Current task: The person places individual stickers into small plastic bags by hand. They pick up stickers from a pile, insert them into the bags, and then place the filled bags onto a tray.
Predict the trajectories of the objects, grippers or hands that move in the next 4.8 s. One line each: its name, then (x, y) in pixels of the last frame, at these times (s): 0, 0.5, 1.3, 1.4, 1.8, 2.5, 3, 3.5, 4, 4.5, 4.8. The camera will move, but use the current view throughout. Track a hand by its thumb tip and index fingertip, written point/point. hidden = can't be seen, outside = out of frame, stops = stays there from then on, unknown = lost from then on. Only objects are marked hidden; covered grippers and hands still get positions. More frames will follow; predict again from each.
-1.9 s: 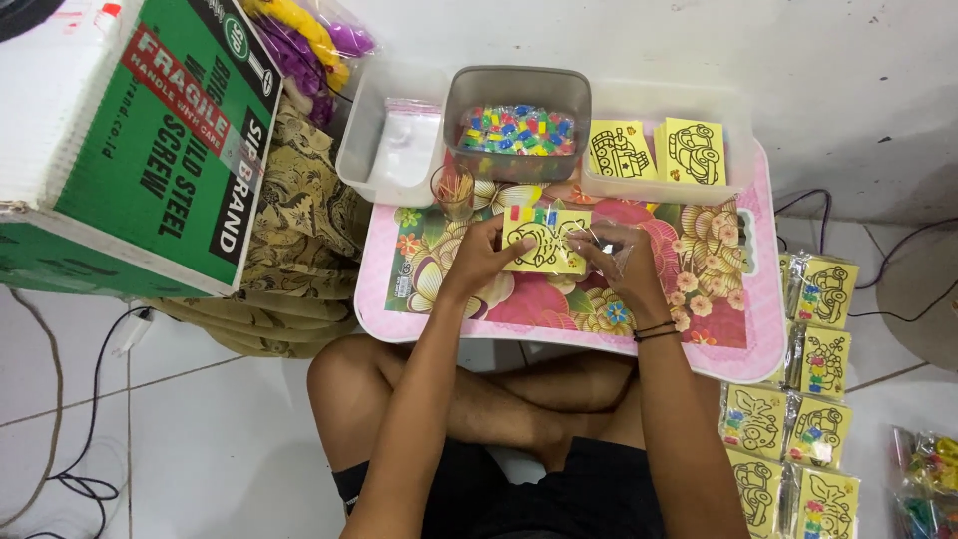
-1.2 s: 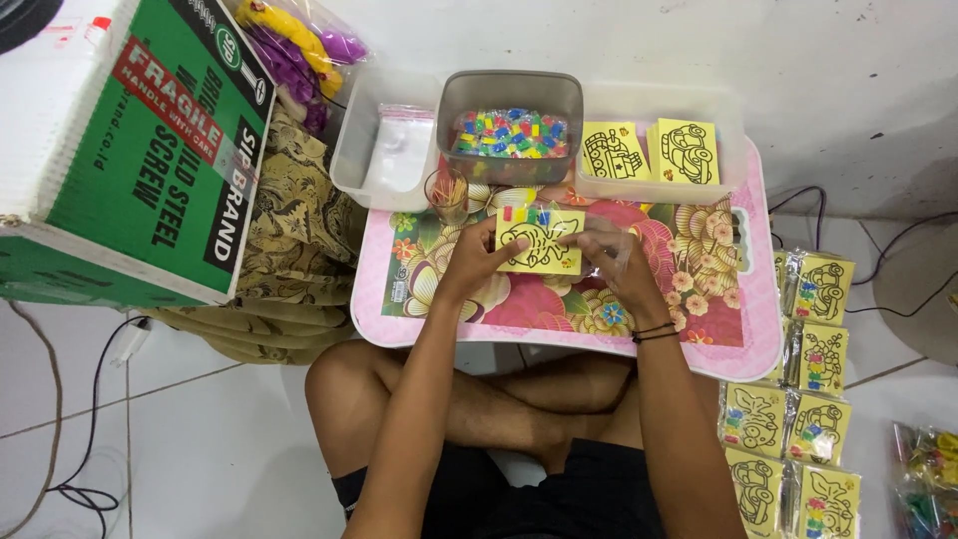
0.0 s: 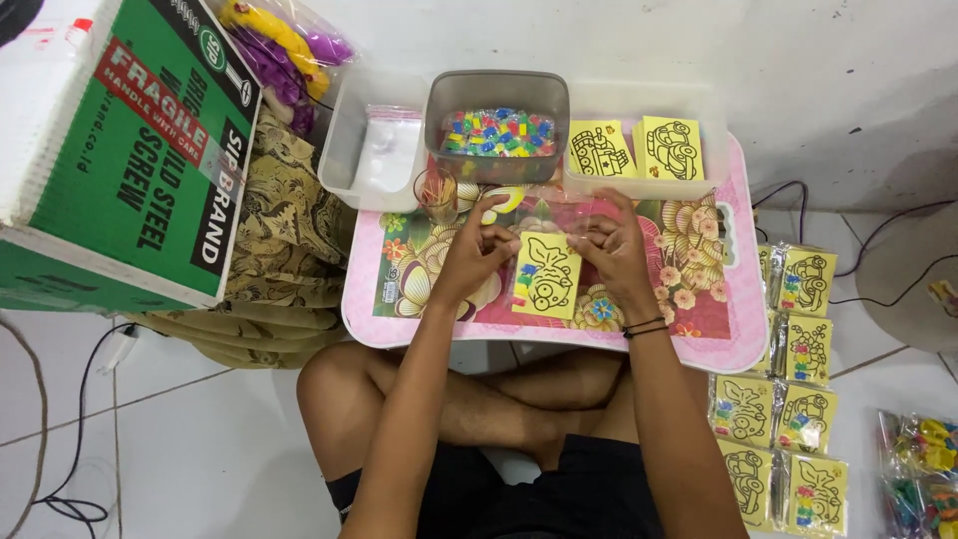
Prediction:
bagged yellow fish sticker card: (546, 274) (549, 267) (542, 264) (541, 264) (555, 237) (544, 235) (542, 237) (542, 235) (541, 228) (540, 255) (542, 248)
left hand: (517, 246)/(506, 197) (518, 240)/(519, 226) (511, 236)/(507, 212) (510, 233)/(508, 213) (513, 237)/(521, 233) (508, 244)/(505, 215) (524, 248)/(508, 214) (546, 252)/(513, 201) (507, 227)/(492, 189) (518, 243)/(507, 197) (518, 239)/(502, 200)
right hand: (568, 240)/(599, 186) (569, 236)/(573, 231) (567, 239)/(574, 203) (563, 249)/(575, 200) (586, 220)/(595, 187) (566, 253)/(573, 209) (566, 253)/(569, 210) (561, 256)/(564, 211) (565, 242)/(578, 193) (563, 250)/(566, 203) (570, 234)/(580, 196)

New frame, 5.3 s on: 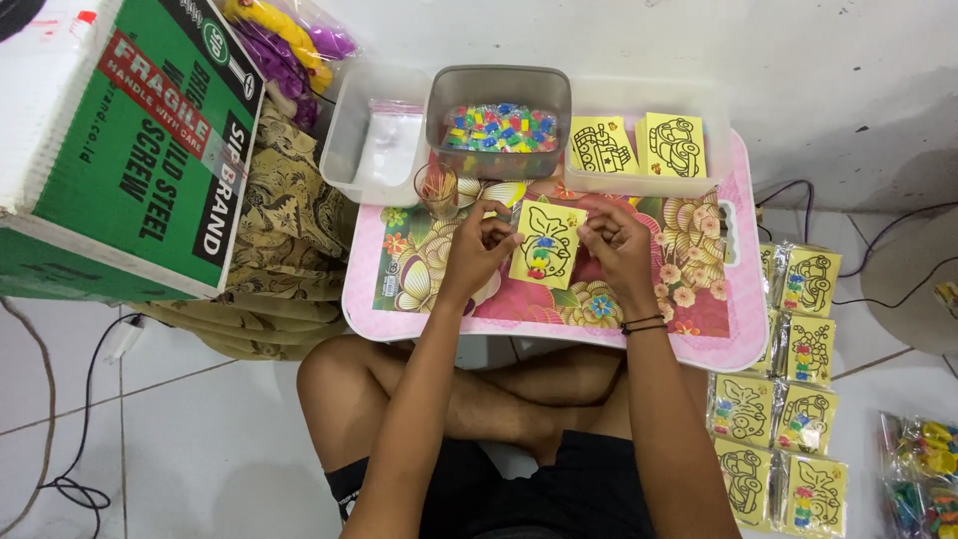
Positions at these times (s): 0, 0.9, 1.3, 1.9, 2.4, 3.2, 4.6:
bagged yellow fish sticker card: (546, 244) (547, 242) (549, 242) (547, 243) (608, 250) (864, 421) (826, 402)
left hand: (519, 237)/(509, 216) (515, 231)/(511, 207) (517, 232)/(517, 226) (516, 230)/(517, 230) (519, 230)/(527, 212) (532, 229)/(533, 226) (525, 225)/(525, 223)
right hand: (578, 226)/(584, 205) (575, 225)/(591, 201) (580, 224)/(591, 199) (572, 229)/(593, 189) (629, 230)/(630, 223) (908, 430)/(913, 413) (802, 397)/(803, 379)

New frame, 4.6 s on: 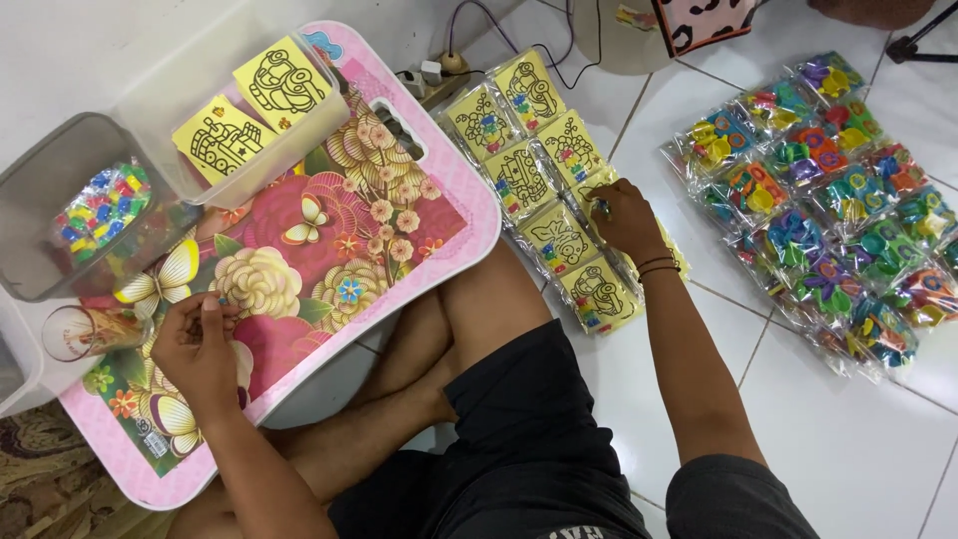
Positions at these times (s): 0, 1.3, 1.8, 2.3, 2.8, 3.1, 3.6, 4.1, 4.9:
bagged yellow fish sticker card: (612, 207) (518, 290) stops
small clear plastic bag: hidden hidden hidden hidden hidden outside (54, 338) (222, 299) (230, 302)
left hand: (210, 301)/(213, 296) (207, 317)/(212, 309) (71, 340)/(61, 319) (46, 309)/(39, 298) outside/(3, 302) outside (61, 273)/outside (178, 283)/(115, 261) (212, 283)/(209, 285)
right hand: (598, 214)/(589, 198) (257, 279)/(247, 269) (235, 261)/(231, 257) (240, 251)/(235, 252) (235, 251)/(235, 252) (246, 249)/(242, 251) (222, 229)/(204, 251) (231, 242)/(232, 245) (201, 254)/(197, 245)

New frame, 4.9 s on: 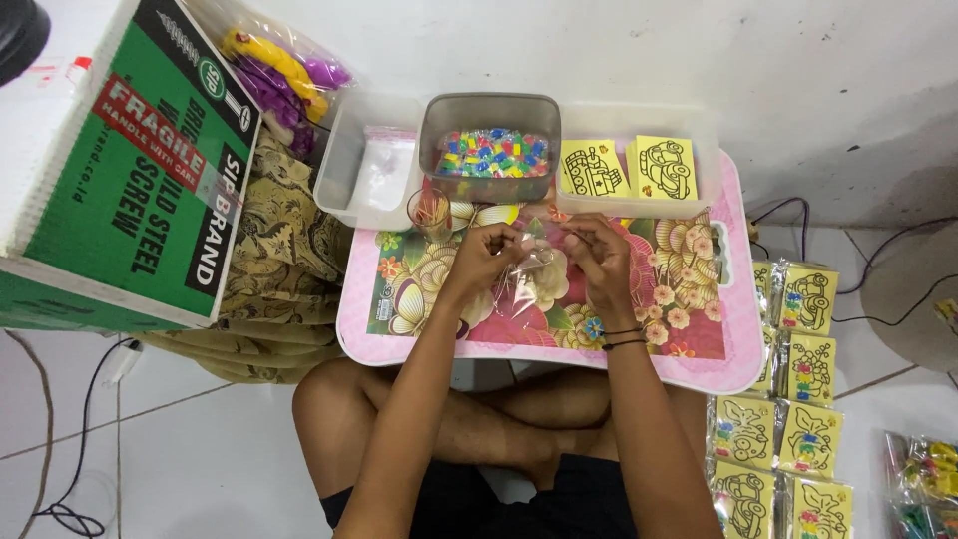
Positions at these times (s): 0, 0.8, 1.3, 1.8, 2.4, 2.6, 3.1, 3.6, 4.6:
yellow ship sticker card: (593, 169) (593, 169) (593, 169) (591, 167) (611, 145) (635, 203) (618, 227) (571, 251) (530, 276)
left hand: (530, 249)/(524, 248) (526, 268)/(522, 269) (526, 257)/(513, 266) (529, 257)/(522, 263) (525, 255)/(517, 261) (522, 265)/(516, 264) (527, 268)/(520, 272) (528, 266)/(527, 273) (523, 258)/(528, 257)
right hand: (565, 233)/(561, 224) (612, 225)/(582, 244) (619, 230)/(591, 234) (582, 182)/(605, 155) (631, 131)/(655, 96) (656, 209)/(704, 183) (646, 235)/(667, 226) (604, 242)/(613, 230) (564, 265)/(559, 246)

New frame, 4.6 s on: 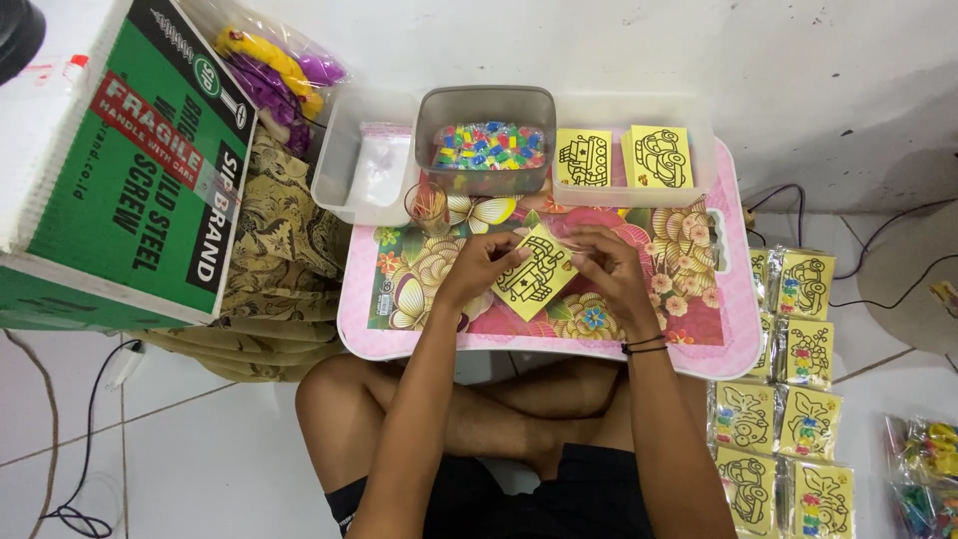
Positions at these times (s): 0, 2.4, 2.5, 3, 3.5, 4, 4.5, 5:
small clear plastic bag: (536, 269) (550, 272) (551, 272) (555, 264) (553, 267) (550, 241) (549, 252) (546, 260)
yellow ship sticker card: (534, 271) (548, 274) (549, 276) (553, 267) (551, 270) (546, 242) (534, 258) (532, 264)
left hand: (527, 254)/(531, 252) outside (682, 513)/(594, 538) (591, 356)/(587, 356) (531, 265)/(516, 236) (521, 264)/(497, 213) (508, 255)/(489, 202) (507, 257)/(503, 213)
right hand: (568, 259)/(562, 240) (582, 260)/(582, 242) (581, 259)/(581, 240) (587, 264)/(583, 240) (582, 252)/(580, 234) (592, 240)/(594, 229) (599, 246)/(602, 252) (588, 143)/(592, 151)

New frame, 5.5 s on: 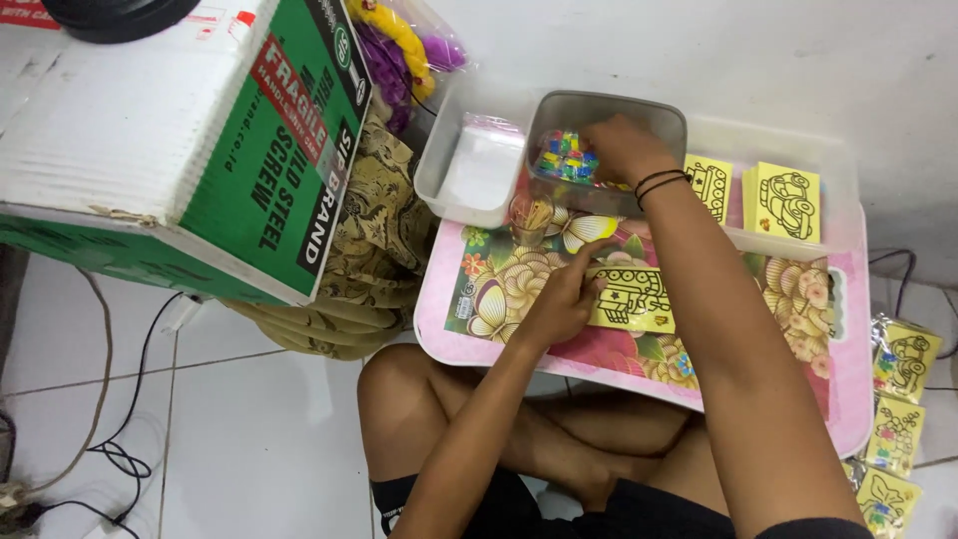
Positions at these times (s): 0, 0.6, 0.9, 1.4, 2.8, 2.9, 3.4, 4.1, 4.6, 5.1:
small clear plastic bag: (636, 296) (649, 297) (644, 297) (635, 314) (637, 320) stops
yellow ship sticker card: (630, 298) (632, 298) (624, 296) (618, 312) (624, 317) (621, 321) (623, 316) stops
small packet of colorful pieces: hidden (667, 160) (763, 247) (698, 308) (630, 302) (627, 305) (628, 297) stops
left hand: (596, 287)/(611, 242) (599, 285)/(609, 240) (598, 284)/(603, 240) (595, 291)/(603, 250) (617, 306)/(601, 315) (616, 307)/(604, 314) (610, 300)/(603, 311) (603, 296)/(597, 308) (609, 302)/(601, 313) (607, 303)/(601, 312)
right hand: (609, 184)/(588, 152) (672, 145)/(677, 141) (786, 248)/(798, 240) (726, 318)/(738, 301) (643, 302)/(655, 299) (645, 306)/(652, 302) (647, 306)/(650, 289) (647, 299)/(652, 285) (650, 300)/(650, 289) (642, 308)/(648, 298)

